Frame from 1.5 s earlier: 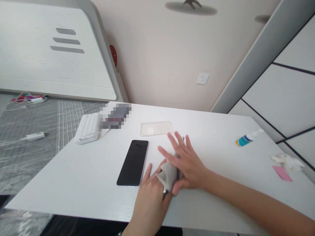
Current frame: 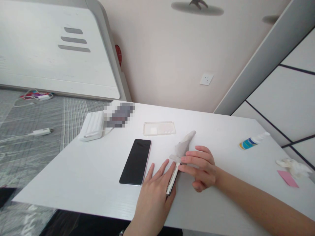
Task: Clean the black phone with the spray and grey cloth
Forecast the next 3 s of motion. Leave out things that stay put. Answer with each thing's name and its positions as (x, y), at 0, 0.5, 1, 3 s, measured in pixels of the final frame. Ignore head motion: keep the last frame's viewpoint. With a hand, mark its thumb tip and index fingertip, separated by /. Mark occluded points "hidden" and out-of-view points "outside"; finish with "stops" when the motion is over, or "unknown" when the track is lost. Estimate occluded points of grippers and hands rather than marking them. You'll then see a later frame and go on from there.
right hand: (198, 189)/(180, 170) (197, 174)/(183, 161) (193, 180)/(182, 168) unknown

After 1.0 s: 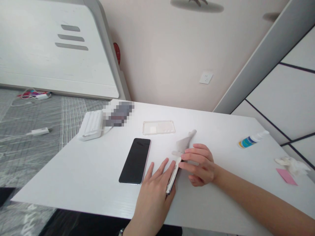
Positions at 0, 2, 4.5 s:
grey cloth: (184, 144) (184, 144) (168, 187)
left hand: (168, 180)/(177, 165) (170, 181)/(177, 164) (168, 182)/(177, 173)

